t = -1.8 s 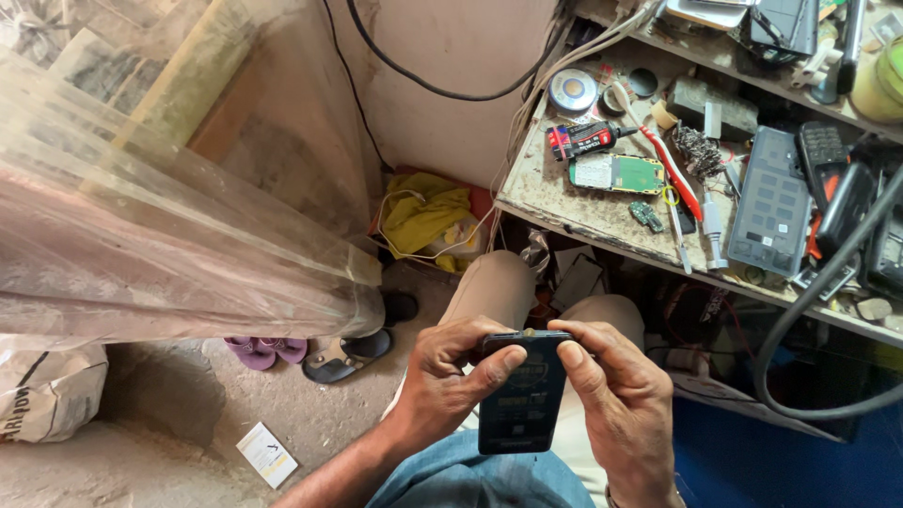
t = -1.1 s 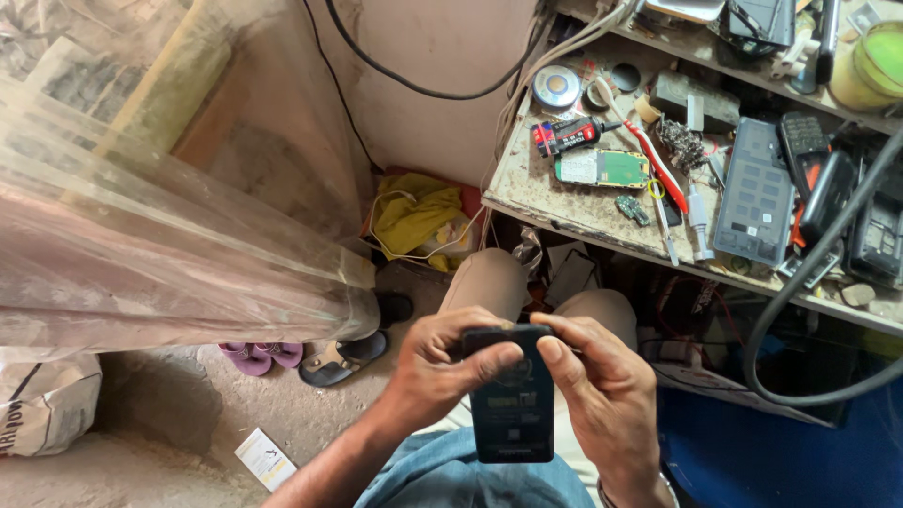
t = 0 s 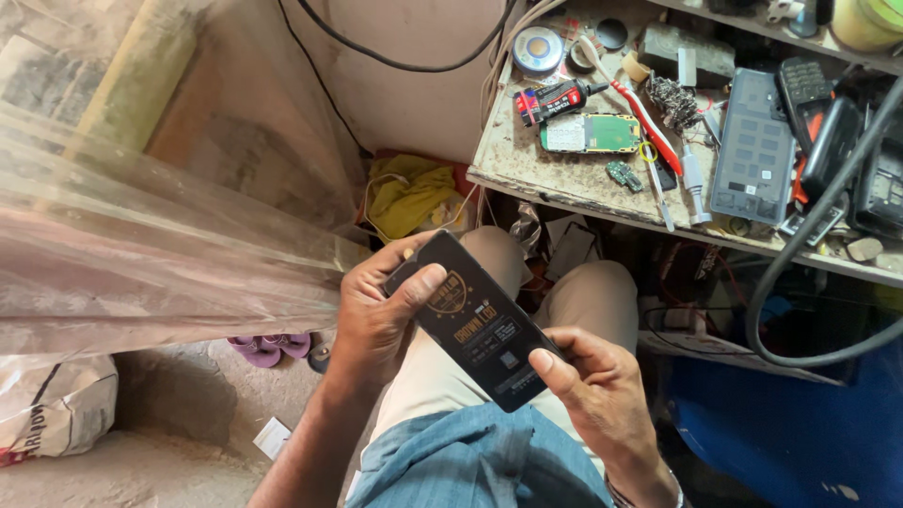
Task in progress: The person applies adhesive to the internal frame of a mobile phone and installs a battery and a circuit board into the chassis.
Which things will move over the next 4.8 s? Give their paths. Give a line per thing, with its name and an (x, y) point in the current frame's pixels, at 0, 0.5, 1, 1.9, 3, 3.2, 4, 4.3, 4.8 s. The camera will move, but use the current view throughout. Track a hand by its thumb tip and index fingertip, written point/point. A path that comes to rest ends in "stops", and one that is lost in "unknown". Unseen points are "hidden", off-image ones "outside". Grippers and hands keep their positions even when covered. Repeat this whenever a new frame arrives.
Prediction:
black smartphone with open back: (474, 320) (484, 328) (492, 334) (525, 364) (531, 348) (530, 350) (530, 350) (532, 353) (528, 357)
left hand: (433, 276)/(440, 246) (445, 286)/(453, 270) (457, 302)/(466, 296) (491, 440)/(517, 419) (534, 295)/(505, 310) (537, 296)/(545, 282) (546, 295)/(550, 276) (547, 296)/(553, 285) (543, 306)/(551, 215)
right hand: (539, 356)/(525, 348) (551, 354)/(537, 349) (555, 341)/(541, 339) (584, 334)/(548, 316) (560, 338)/(559, 313) (559, 339)/(557, 312) (554, 338)/(553, 312) (553, 342)/(554, 312) (559, 336)/(553, 313)

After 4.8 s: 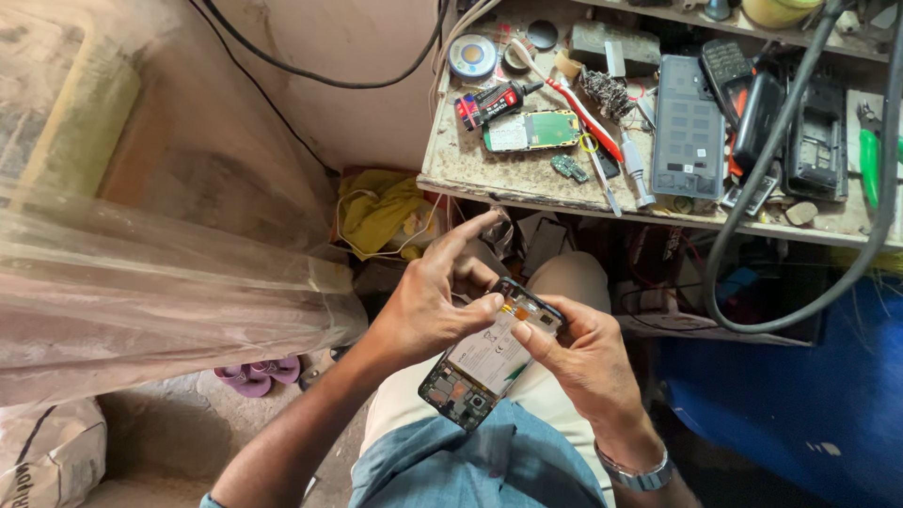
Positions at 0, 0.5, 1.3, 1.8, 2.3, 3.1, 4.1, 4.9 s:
black smartphone with open back: (490, 354) (492, 349) (491, 349) (502, 295) (457, 247) (450, 252) (421, 248) (438, 253)
left hand: (496, 303)/(494, 214) (497, 299)/(494, 212) (499, 300)/(500, 217) (422, 294)/(429, 233) (464, 253)/(462, 211) (456, 267)/(464, 229) (432, 252)/(440, 212) (444, 258)/(448, 221)
right hand: (519, 330)/(513, 308) (520, 330)/(517, 308) (515, 332)/(511, 308) (558, 298)/(556, 279) (499, 310)/(492, 278) (512, 316)/(508, 304) (526, 311)/(529, 283) (493, 325)/(492, 310)

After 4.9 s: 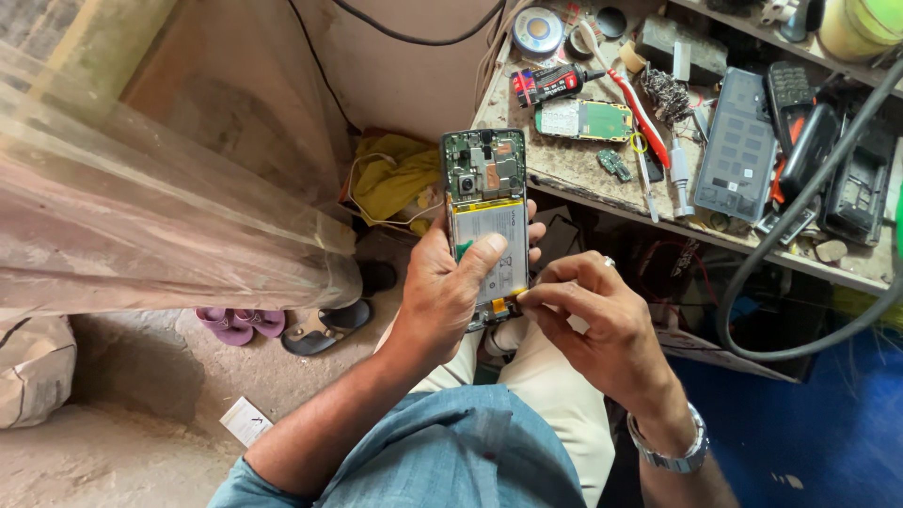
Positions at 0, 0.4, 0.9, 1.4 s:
black smartphone with open back: (487, 229) (490, 226) (495, 231) (503, 242)
left hand: (497, 234)/(503, 198) (500, 244)/(505, 202) (511, 262)/(510, 209) (514, 272)/(518, 220)
right hand: (528, 311)/(532, 295) (524, 311)/(530, 295) (528, 307)/(533, 266) (531, 310)/(528, 305)

